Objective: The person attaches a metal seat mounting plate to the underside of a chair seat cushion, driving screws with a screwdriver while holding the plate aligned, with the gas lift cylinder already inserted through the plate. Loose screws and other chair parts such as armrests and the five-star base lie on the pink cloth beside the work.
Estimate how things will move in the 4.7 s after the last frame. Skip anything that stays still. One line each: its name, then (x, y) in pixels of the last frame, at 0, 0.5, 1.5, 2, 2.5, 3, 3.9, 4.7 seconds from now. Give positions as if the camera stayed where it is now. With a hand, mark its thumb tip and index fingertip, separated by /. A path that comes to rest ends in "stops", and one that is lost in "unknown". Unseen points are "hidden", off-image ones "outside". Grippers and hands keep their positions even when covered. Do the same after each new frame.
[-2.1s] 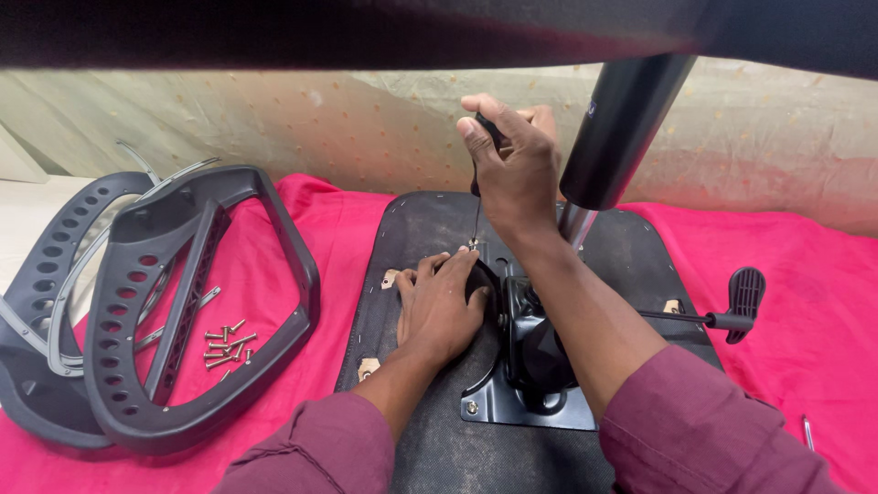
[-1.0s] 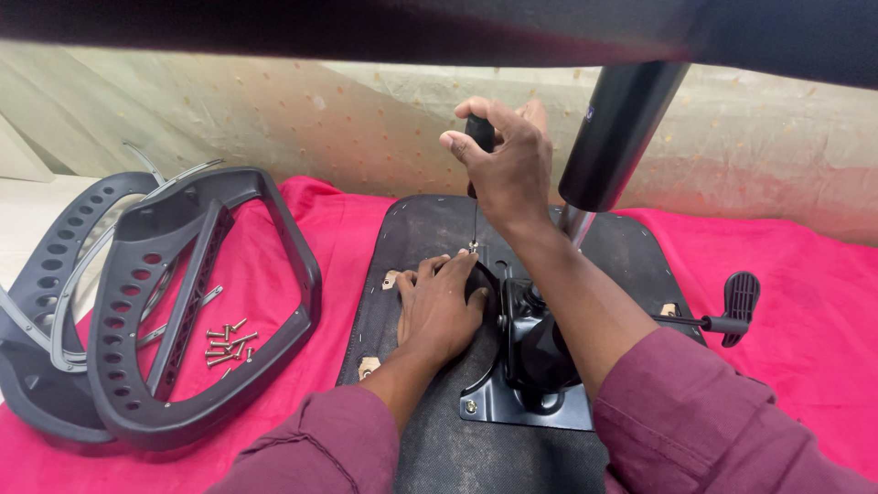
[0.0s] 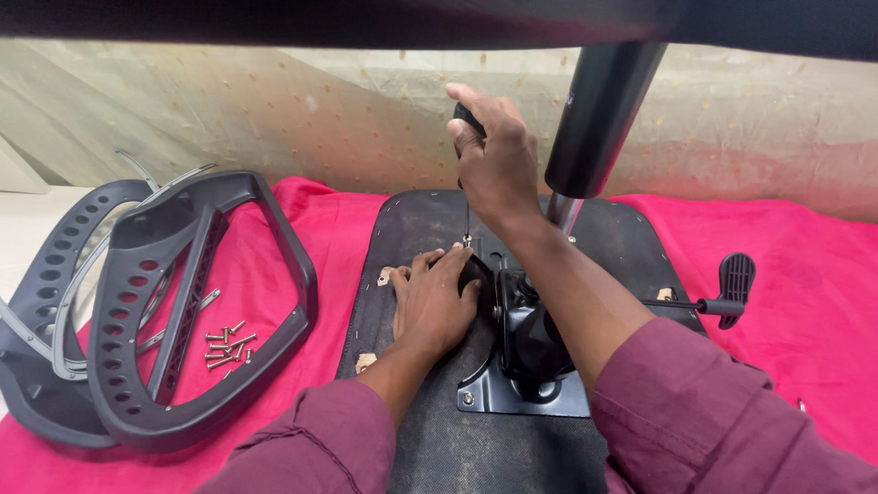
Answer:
black-handled screwdriver: (465, 158) (469, 156) (466, 147) (473, 145) (475, 144) (471, 148) (467, 116) (475, 110)
left hand: (477, 286)/(467, 248) (474, 292)/(465, 255) (477, 283)/(460, 240) (476, 267)/(452, 221) (481, 270)/(451, 226) (480, 271)/(455, 226) (630, 163)/(570, 138) (621, 173)/(573, 123)
right hand: (453, 125)/(452, 85) (460, 112)/(466, 76) (458, 114)/(458, 76) (465, 112)/(463, 78) (446, 120)/(464, 88) (443, 122)/(458, 92) (448, 108)/(454, 72) (461, 140)/(470, 108)

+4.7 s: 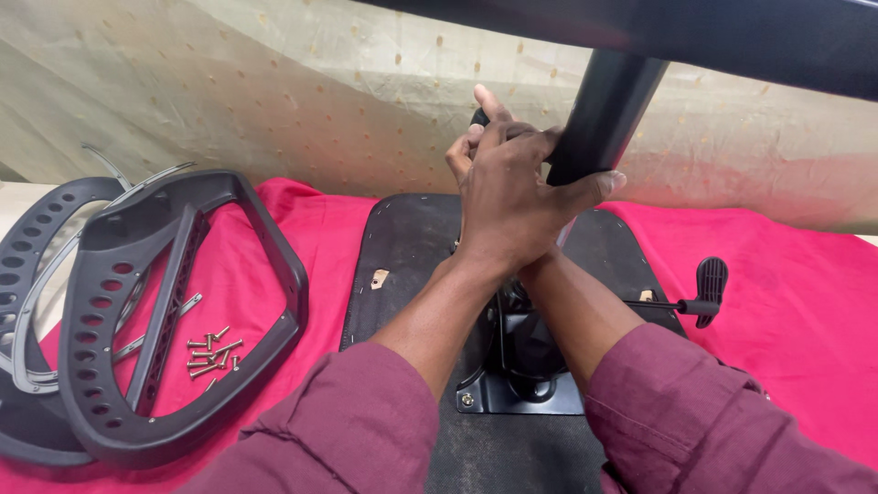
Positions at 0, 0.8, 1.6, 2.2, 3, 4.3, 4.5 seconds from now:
black-handled screwdriver: (477, 123) (467, 172) (466, 170) (462, 172) (460, 172) (468, 175) (468, 175)
left hand: (624, 189)/(576, 140) (457, 280)/(437, 250) (473, 299)/(456, 260) (473, 298)/(453, 257) stops
right hand: (462, 153)/(472, 121) (471, 124)/(474, 93) (465, 129)/(470, 89) (456, 135)/(461, 108) (458, 119)/(453, 111) (465, 132)/(472, 100) (441, 136)/(465, 112)

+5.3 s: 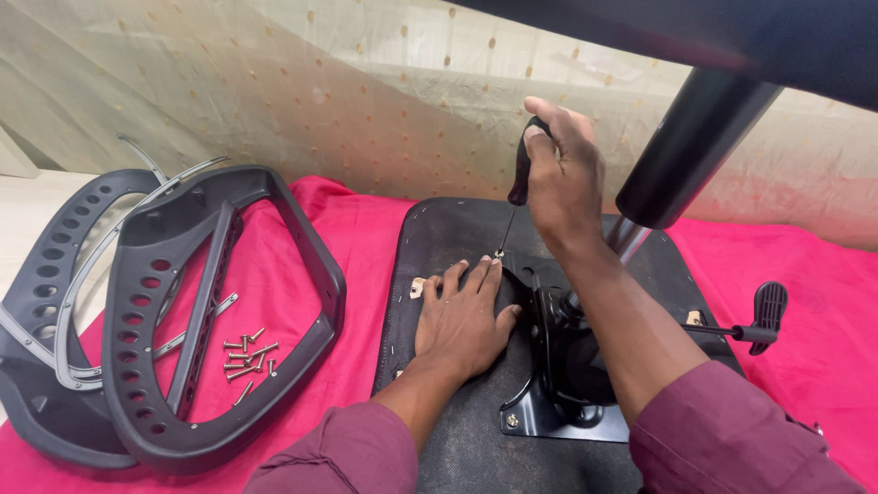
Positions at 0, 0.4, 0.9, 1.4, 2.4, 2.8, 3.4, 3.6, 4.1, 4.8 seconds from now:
right hand: (530, 123)/(527, 93) (487, 149)/(497, 126) (483, 145)/(492, 128) (497, 149)/(516, 130) (530, 147)/(535, 98) (486, 155)/(507, 124) (501, 145)/(517, 116) (531, 140)/(539, 102) (519, 136)/(534, 92) (524, 142)/(527, 99)

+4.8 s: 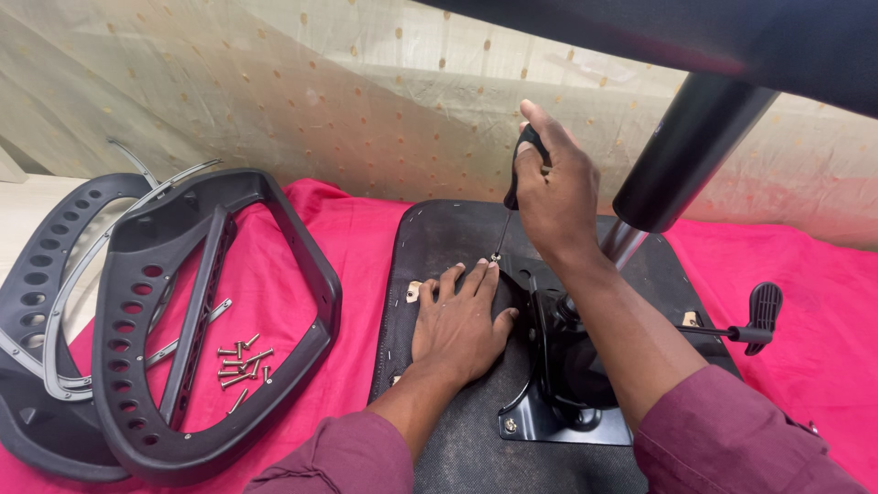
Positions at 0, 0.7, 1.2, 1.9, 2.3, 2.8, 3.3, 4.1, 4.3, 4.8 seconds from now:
right hand: (522, 143)/(524, 100) (520, 144)/(526, 105) (519, 142)/(521, 104) (495, 153)/(505, 124) (516, 143)/(516, 108) (523, 135)/(519, 111) (514, 144)/(513, 108) (513, 141)/(512, 103) (490, 155)/(506, 125) (495, 148)/(498, 120)

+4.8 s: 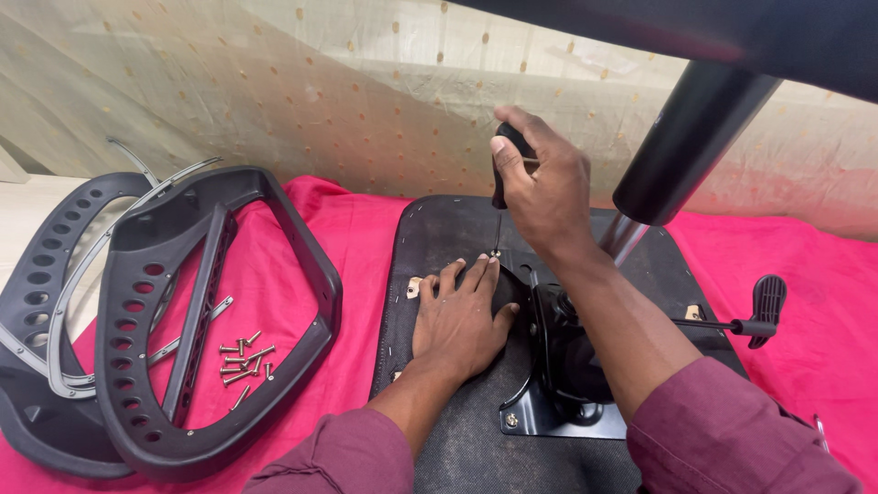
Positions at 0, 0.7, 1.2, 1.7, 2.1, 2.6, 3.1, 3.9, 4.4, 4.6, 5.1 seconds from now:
right hand: (493, 142)/(495, 113) (506, 140)/(513, 105) (521, 134)/(517, 98) (515, 134)/(517, 102) (501, 146)/(520, 121) (512, 138)/(519, 118) (527, 138)/(529, 103) (503, 143)/(510, 125) (522, 143)/(517, 110) (503, 138)/(512, 118) (487, 146)/(492, 116)

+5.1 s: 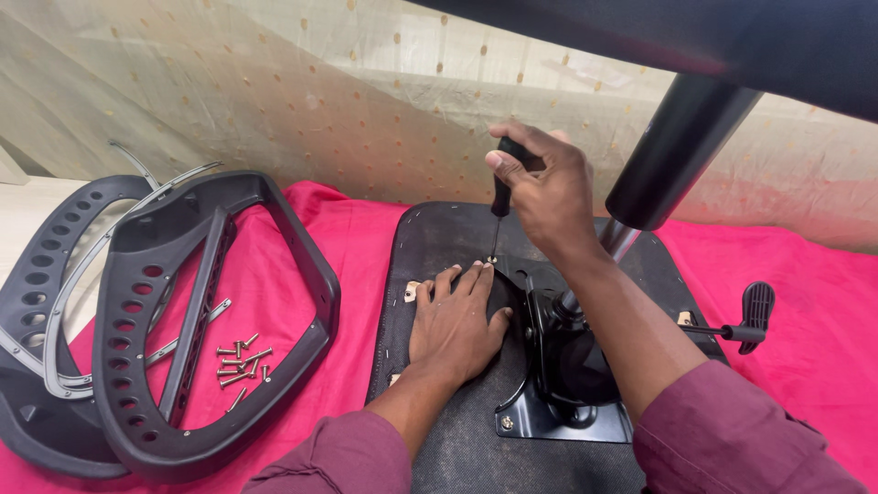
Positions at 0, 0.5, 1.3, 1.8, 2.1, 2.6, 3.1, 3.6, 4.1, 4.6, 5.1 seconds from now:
right hand: (486, 154)/(491, 126) (512, 149)/(517, 123) (484, 162)/(501, 125) (498, 158)/(504, 123) (493, 154)/(508, 135) (496, 154)/(512, 138) (496, 155)/(508, 140) (503, 157)/(512, 129) (513, 155)/(515, 119) (533, 150)/(532, 110) (506, 147)/(515, 121)

